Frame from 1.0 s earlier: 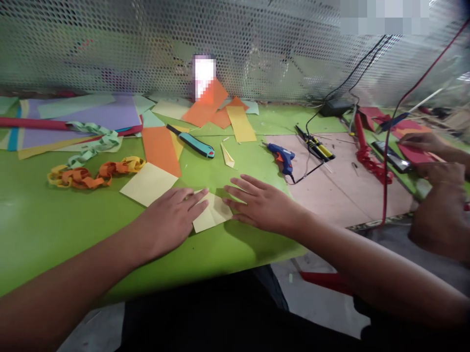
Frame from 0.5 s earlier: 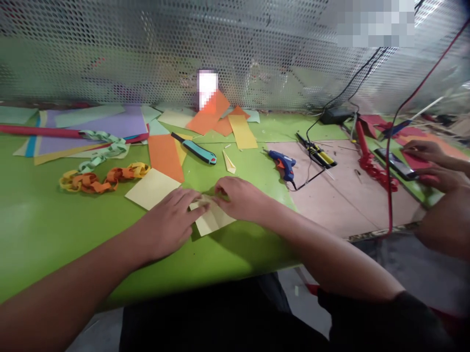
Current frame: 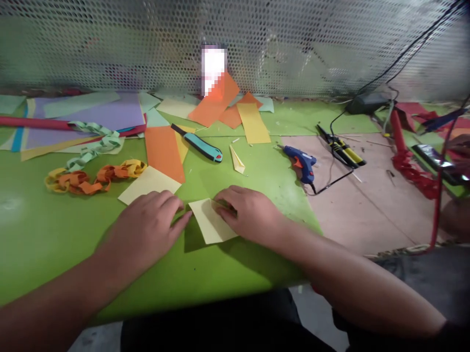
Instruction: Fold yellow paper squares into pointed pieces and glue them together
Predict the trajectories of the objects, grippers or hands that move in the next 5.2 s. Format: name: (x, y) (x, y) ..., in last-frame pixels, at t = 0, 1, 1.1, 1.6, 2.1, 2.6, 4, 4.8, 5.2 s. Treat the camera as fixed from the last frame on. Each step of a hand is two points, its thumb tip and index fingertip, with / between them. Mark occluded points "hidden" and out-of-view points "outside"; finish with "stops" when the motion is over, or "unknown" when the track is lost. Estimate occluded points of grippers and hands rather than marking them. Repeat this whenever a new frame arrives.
left hand: (186, 215)/(181, 212) (202, 203)/(199, 205) (204, 205)/(200, 201) (203, 221)/(212, 204) (206, 226)/(213, 207) (200, 234)/(214, 219) stops
right hand: (220, 206)/(219, 204) (226, 216)/(226, 218) (225, 217)/(225, 216) (227, 217)/(222, 213) (225, 216)/(223, 215) (226, 216)/(227, 217) (223, 215)/(213, 199) (224, 213)/(218, 206) (223, 212)/(215, 203)

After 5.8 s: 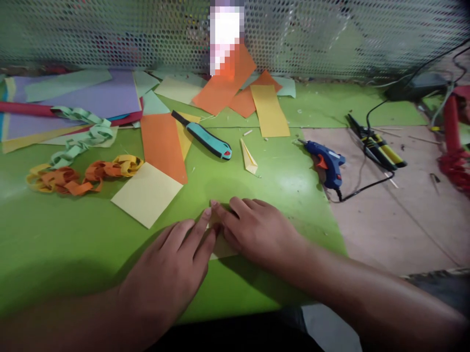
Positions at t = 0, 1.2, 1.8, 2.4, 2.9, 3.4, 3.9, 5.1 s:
pale yellow creased paper square: (220, 238) (217, 236) (201, 227) (196, 216) (177, 230) (176, 228) (185, 225) (192, 242)
left hand: (199, 249)/(217, 230) (211, 223)/(204, 212) (194, 206)/(191, 200) (190, 188)/(184, 175) (174, 191)/(176, 183) (176, 190)/(180, 186) (180, 192)/(183, 186) (197, 204)/(194, 204)
right hand: (224, 226)/(214, 205) (228, 224)/(234, 221) (218, 218)/(224, 206) (224, 197)/(217, 192) (218, 226)/(187, 226) (214, 232)/(186, 230) (214, 215)/(207, 211) (190, 233)/(201, 219)

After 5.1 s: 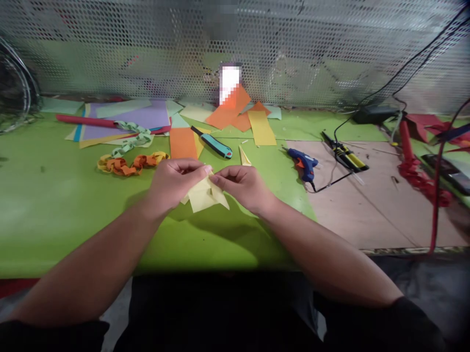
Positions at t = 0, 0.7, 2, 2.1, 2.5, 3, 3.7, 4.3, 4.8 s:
pale yellow creased paper square: (206, 194) (201, 180) (208, 190) (207, 191) (206, 192) (207, 191) (186, 174) (211, 193) (217, 185)
left hand: (211, 169)/(209, 174) (196, 153)/(193, 156) (212, 165)/(207, 165) (211, 164)/(205, 165) (211, 166)/(206, 166) (211, 165)/(208, 167) (179, 140)/(175, 144) (213, 169)/(210, 169) (214, 169)/(211, 168)
right hand: (208, 179)/(212, 184) (214, 172)/(244, 191) (209, 182)/(213, 187) (210, 182)/(214, 189) (211, 182)/(212, 188) (210, 181)/(211, 188) (218, 168)/(230, 191) (212, 174)/(215, 181) (219, 167)/(222, 174)

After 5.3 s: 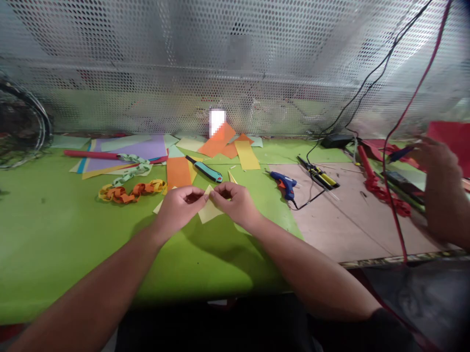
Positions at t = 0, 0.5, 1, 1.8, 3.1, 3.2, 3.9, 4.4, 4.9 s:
pale yellow creased paper square: (210, 207) (209, 207) (213, 212) (209, 210) (208, 221) (209, 221) (209, 225) (208, 224) (210, 220)
left hand: (210, 199)/(207, 197) (203, 192)/(203, 197) (210, 206)/(205, 201) (209, 203)/(208, 200) (214, 210)/(209, 207) (215, 212)/(210, 209) (215, 214)/(210, 213) (214, 215)/(209, 211) (214, 219)/(211, 217)

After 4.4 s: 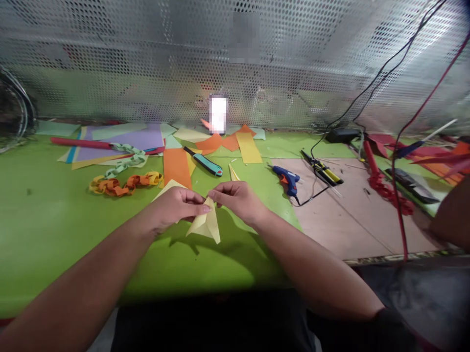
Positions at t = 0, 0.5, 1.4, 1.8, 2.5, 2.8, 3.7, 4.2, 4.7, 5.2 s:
pale yellow creased paper square: (206, 220) (209, 216) (211, 214) (210, 211) (210, 207) (209, 207) (213, 216) (211, 215) (213, 220) (213, 222)
right hand: (205, 195)/(209, 200) (209, 188)/(213, 196) (208, 188)/(214, 196) (209, 187)/(212, 194) (205, 195)/(213, 196) (205, 194)/(212, 195) (210, 188)/(218, 195) (207, 189)/(212, 194) (205, 198)/(212, 203) (206, 197)/(210, 201)

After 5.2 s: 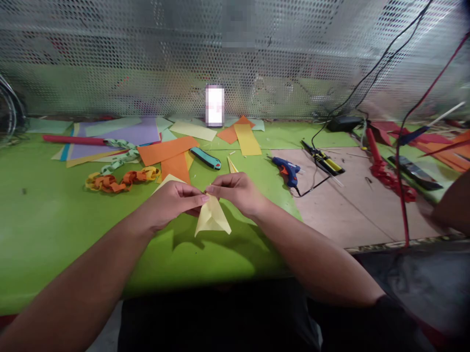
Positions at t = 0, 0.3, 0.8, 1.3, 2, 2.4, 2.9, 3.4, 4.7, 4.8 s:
pale yellow creased paper square: (212, 215) (218, 201) (228, 185) (213, 208) (204, 191) (202, 191) (192, 192) (194, 187) (200, 186) (200, 187)
left hand: (214, 202)/(211, 202) (214, 202)/(209, 206) (209, 211)/(207, 214) (215, 204)/(210, 204) (208, 189)/(203, 185) (208, 191)/(203, 187) (196, 187)/(192, 186) (200, 184)/(195, 188) (206, 188)/(203, 185) (207, 188)/(203, 184)
right hand: (204, 190)/(209, 194) (212, 178)/(216, 182) (229, 161)/(233, 166) (206, 184)/(211, 188) (204, 187)/(216, 195) (201, 191)/(216, 195) (211, 198)/(199, 189) (202, 199)/(201, 197) (203, 195)/(212, 182) (203, 194)/(212, 182)

